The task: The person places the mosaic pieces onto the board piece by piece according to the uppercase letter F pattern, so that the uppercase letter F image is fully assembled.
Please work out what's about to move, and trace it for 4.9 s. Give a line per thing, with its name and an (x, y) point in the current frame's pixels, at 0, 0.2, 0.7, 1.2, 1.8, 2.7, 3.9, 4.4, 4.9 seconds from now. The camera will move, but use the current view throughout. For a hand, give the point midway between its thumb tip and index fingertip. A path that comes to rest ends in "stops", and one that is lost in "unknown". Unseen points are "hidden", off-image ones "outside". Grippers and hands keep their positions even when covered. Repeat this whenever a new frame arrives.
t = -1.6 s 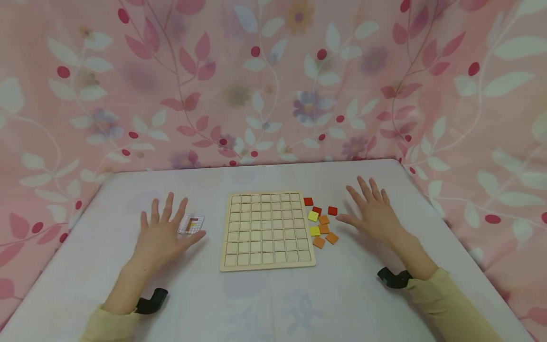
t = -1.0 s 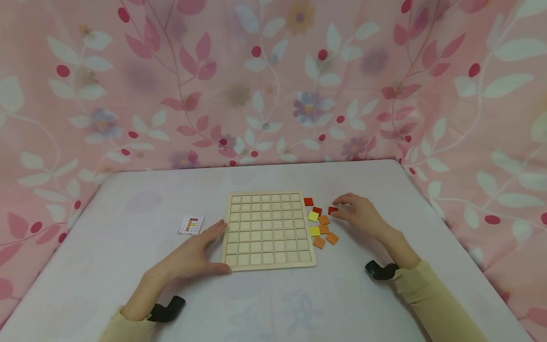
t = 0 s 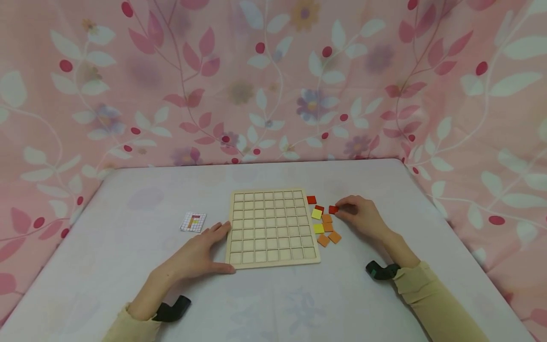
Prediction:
red square tile: (333, 209) (333, 209) (330, 205) (311, 202) (291, 200) (279, 201) stops
right hand: (335, 212) (334, 212) (332, 206) (313, 203) (292, 200) (279, 200) (279, 202) (297, 188) (319, 195)

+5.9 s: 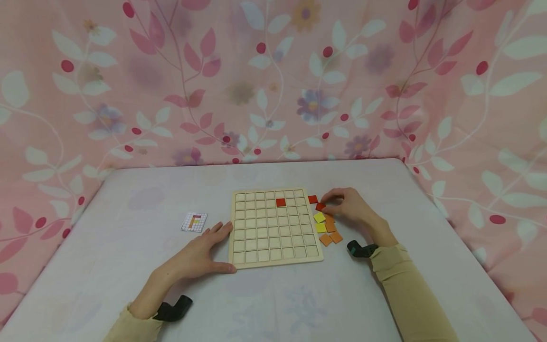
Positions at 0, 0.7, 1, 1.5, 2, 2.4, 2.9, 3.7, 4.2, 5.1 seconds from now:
red square tile: (320, 206) (321, 203) (321, 204) (320, 203) (315, 205) (301, 200) (289, 200) (274, 201) stops
right hand: (320, 207) (323, 205) (323, 205) (322, 204) (317, 206) (303, 200) (290, 199) (274, 201) stops

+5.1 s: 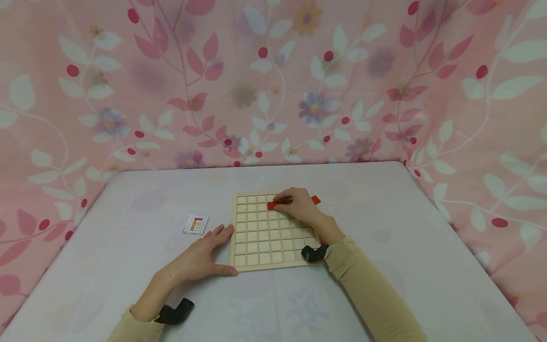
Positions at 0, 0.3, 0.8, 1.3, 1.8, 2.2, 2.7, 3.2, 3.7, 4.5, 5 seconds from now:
red square tile: (315, 199) (315, 199) (315, 199) (315, 199) (315, 199) (315, 201) (314, 200) (313, 201) (314, 201) (310, 198) (302, 199)
right hand: (272, 205) (272, 205) (285, 194) (304, 192) (315, 193) (315, 198) (315, 200) (314, 200) (316, 199) (312, 197) (304, 198)

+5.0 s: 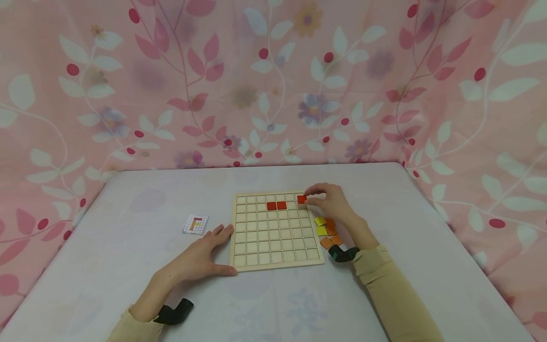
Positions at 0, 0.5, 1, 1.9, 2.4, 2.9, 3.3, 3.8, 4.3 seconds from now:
red square tile: (302, 199) (286, 198) (273, 199) (263, 206) stops
right hand: (304, 198) (287, 197) (275, 199) (262, 205) stops

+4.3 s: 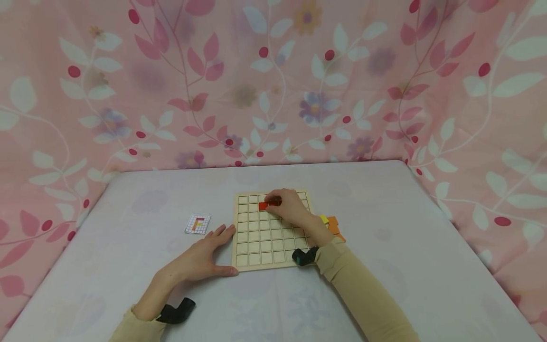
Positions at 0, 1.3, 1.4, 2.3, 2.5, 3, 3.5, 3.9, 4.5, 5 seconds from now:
orange square tile: (332, 220) (332, 220) (332, 220) (332, 220) (333, 220) (332, 219) (334, 217) (334, 217) (332, 217) (318, 210)
right hand: (263, 205) (330, 204) (333, 205) (334, 219) (334, 220) (333, 219) (336, 217) (335, 217) (334, 217) (321, 211)

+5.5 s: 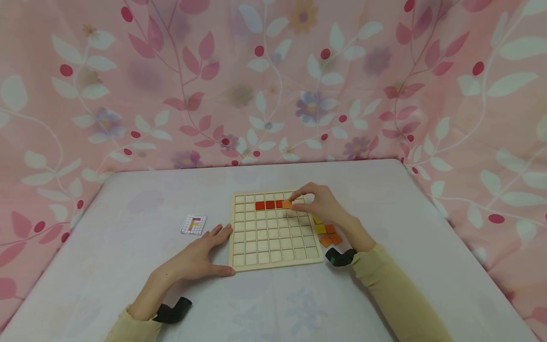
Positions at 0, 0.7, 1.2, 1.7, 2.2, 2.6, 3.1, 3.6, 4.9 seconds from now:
orange square tile: (287, 204) (265, 205) (261, 211) (262, 214) stops
right hand: (289, 205) (265, 205) (261, 211) (261, 215) (260, 214) (261, 214) (261, 214) (279, 210) (334, 230)

